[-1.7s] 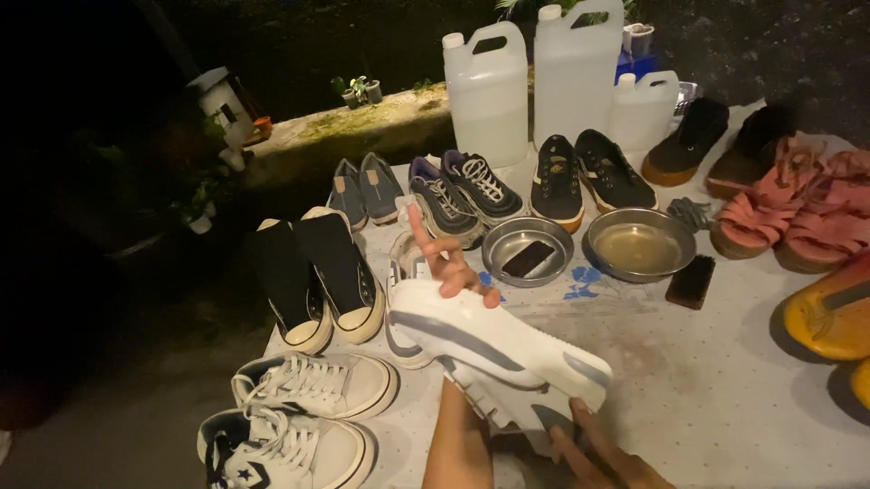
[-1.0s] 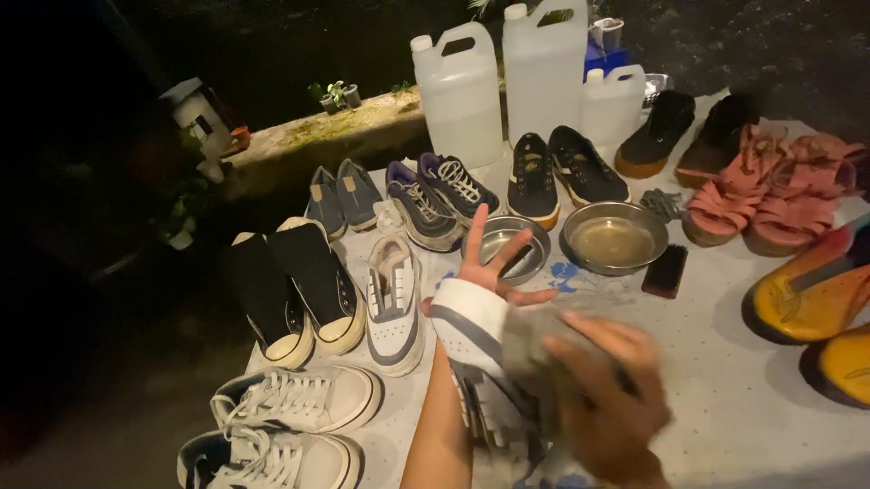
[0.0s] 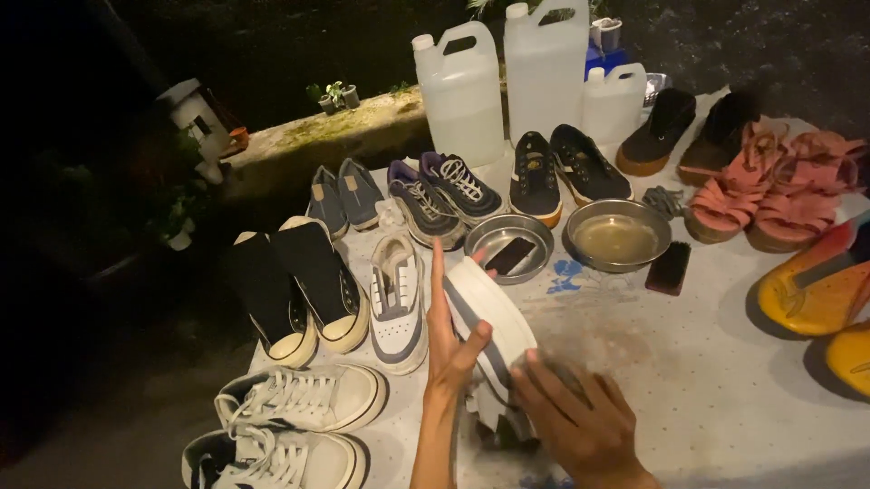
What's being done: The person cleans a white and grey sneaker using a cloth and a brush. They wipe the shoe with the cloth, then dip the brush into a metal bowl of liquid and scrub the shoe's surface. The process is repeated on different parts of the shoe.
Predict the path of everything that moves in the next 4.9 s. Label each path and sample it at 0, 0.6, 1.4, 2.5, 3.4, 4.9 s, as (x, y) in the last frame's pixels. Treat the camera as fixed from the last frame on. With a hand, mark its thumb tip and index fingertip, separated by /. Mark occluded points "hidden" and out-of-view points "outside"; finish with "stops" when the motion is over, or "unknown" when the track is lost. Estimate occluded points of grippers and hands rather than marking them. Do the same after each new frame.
white and grey sneaker: (489, 340) (505, 335) (494, 308) (460, 325) (523, 329) (504, 397)
grey cloth: (560, 383) (546, 320) (587, 376) (567, 378) (746, 376) (746, 376)
left hand: (485, 327)/(433, 238) (504, 297)/(444, 227) (469, 240)/(422, 222) (403, 257)/(354, 244) (538, 250)/(510, 179) (492, 378)/(471, 355)
right hand: (516, 386)/(517, 369) (540, 339)/(545, 306) (578, 378)/(570, 371) (561, 381)/(550, 362) (541, 380)/(557, 294) (534, 382)/(514, 338)

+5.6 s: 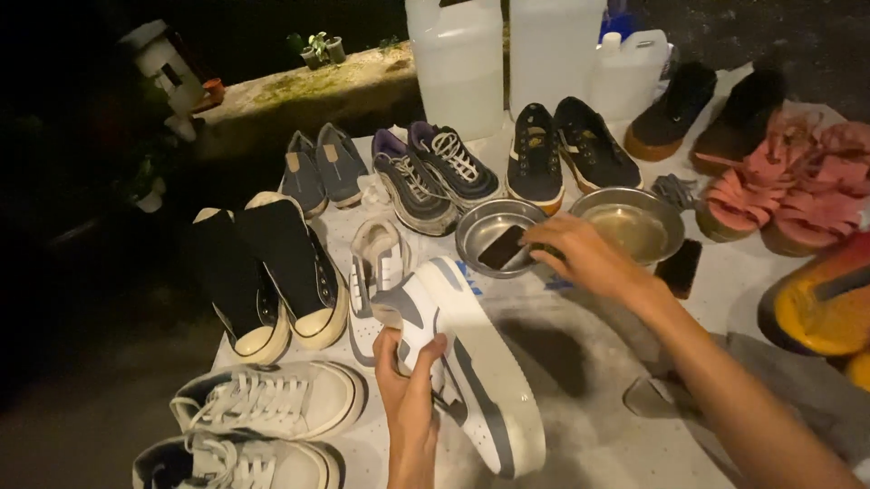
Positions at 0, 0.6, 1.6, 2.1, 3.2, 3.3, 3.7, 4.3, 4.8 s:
dark scrubbing brush with pale bristles: (504, 247) (498, 238) (492, 227) (496, 209) (492, 199) (494, 203) (498, 201) (501, 185) (491, 210)
left hand: (439, 342)/(414, 356) (452, 353)/(418, 362) (449, 345)/(422, 357) (450, 347)/(423, 357) (449, 346)/(427, 355) (448, 344)/(428, 354) (448, 343)/(426, 354) (445, 338)/(421, 336) (444, 338)/(418, 309)
right hand: (533, 259)/(522, 248) (507, 246)/(497, 234) (504, 247)/(494, 215) (503, 227)/(499, 197) (498, 213)/(492, 177) (497, 220)/(492, 183) (503, 221)/(501, 184) (503, 205)/(497, 165) (472, 194)/(491, 197)

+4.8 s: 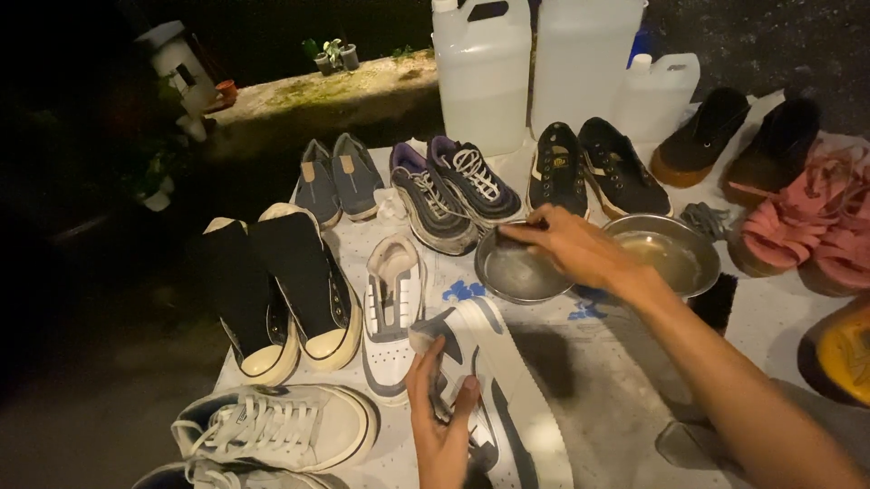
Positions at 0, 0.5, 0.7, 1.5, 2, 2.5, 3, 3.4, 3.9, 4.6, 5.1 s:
white and grey sneaker: (498, 405) (498, 404) (496, 402) (497, 398) (495, 397) (495, 398) (495, 398) (491, 394) (489, 385) (487, 382) (493, 388)
dark scrubbing brush with pale bristles: (523, 236) (527, 223) (526, 227) (539, 242) (533, 234) (533, 235) (548, 229) (586, 212) (649, 247) (648, 250) (663, 221)
right hand: (505, 219)/(520, 220) (529, 245)/(508, 239) (536, 250)/(504, 223) (526, 261)/(514, 238) (529, 254)/(511, 228) (541, 248)/(516, 221) (543, 250)/(534, 205) (586, 228)/(578, 189) (647, 258)/(645, 233) (645, 265)/(642, 238) (659, 240)/(665, 196)

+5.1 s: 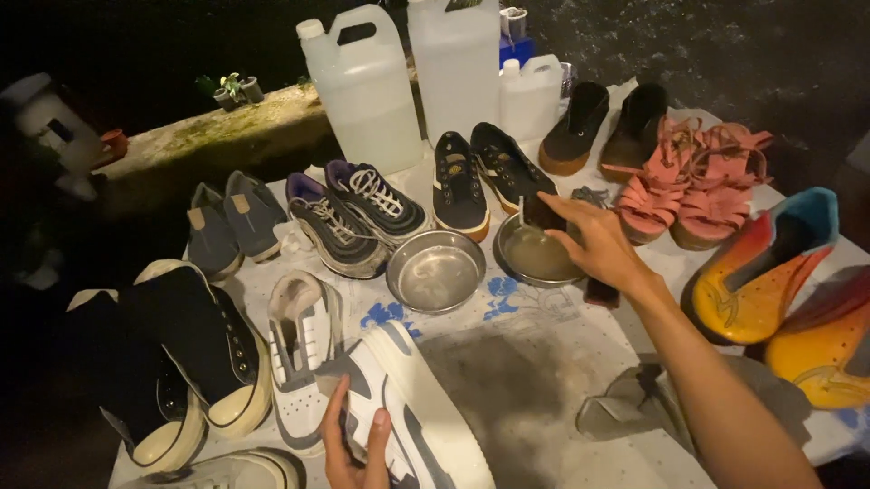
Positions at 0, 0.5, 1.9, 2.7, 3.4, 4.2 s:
white and grey sneaker: (411, 413) (417, 425) (425, 452) stops
right hand: (546, 232)/(542, 190) (549, 231)/(546, 185) (554, 233)/(535, 199) (551, 234)/(534, 199) (548, 236)/(535, 199) (570, 235)/(533, 203)

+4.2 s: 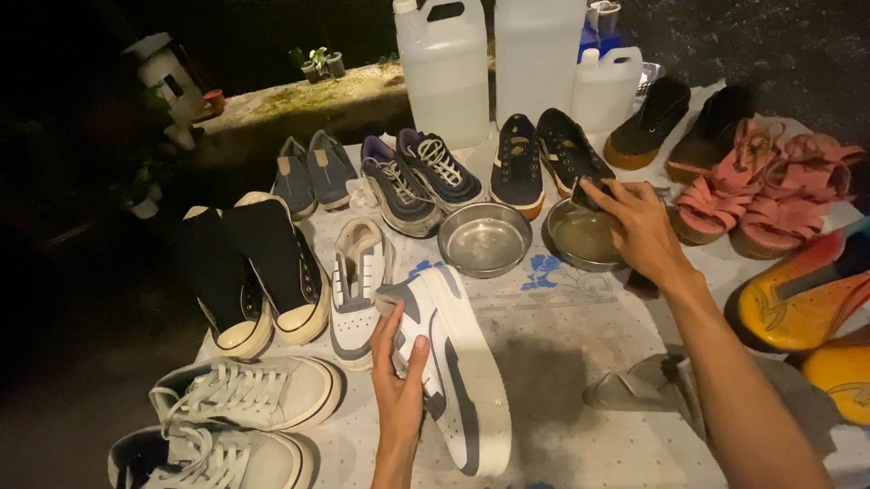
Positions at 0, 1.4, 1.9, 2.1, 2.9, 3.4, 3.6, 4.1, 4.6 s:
white and grey sneaker: (453, 369) (454, 368) (456, 343) (458, 329) (465, 330) (472, 337) (472, 337) (477, 338) (485, 351)
dark scrubbing brush with pale bristles: (593, 196) (591, 198) (592, 198) (593, 196) (601, 185) (596, 209) (593, 219) (610, 182) (603, 211)
left hand: (422, 337)/(401, 304) (420, 336)/(400, 302) (414, 319)/(369, 293) (412, 311)/(368, 289) (427, 320)/(386, 295) (433, 317)/(399, 290) (433, 319)/(400, 290) (434, 319)/(394, 292) (442, 318)/(401, 289)
right hand: (619, 219)/(586, 180) (608, 219)/(584, 185) (603, 219)/(584, 184) (603, 218)/(587, 183) (618, 220)/(586, 183) (624, 218)/(596, 188) (627, 220)/(593, 202) (613, 216)/(604, 185) (607, 222)/(598, 191)

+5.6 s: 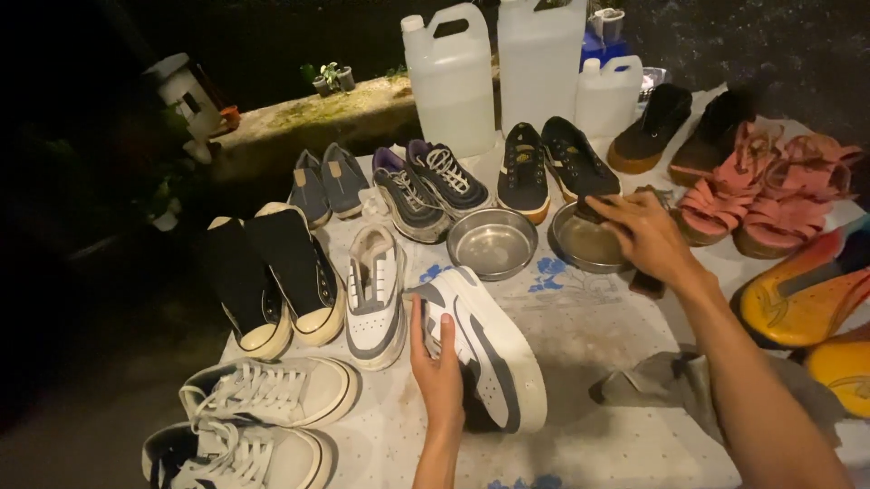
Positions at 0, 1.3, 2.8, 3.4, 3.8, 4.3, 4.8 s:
dark scrubbing brush with pale bristles: (598, 211) (622, 200) (622, 209) (624, 209) (602, 205) (542, 337) (520, 368)
left hand: (444, 317)/(414, 296) (452, 343)/(425, 308) (447, 344)/(427, 309) (453, 344)/(443, 312) (451, 345)/(442, 312) (460, 342)/(447, 306) (460, 340)/(442, 305)
right hand: (606, 225)/(593, 192) (626, 192)/(627, 170) (600, 238)/(635, 182) (603, 231)/(620, 177) (587, 235)/(599, 177) (554, 384)/(526, 312) (528, 418)/(498, 351)

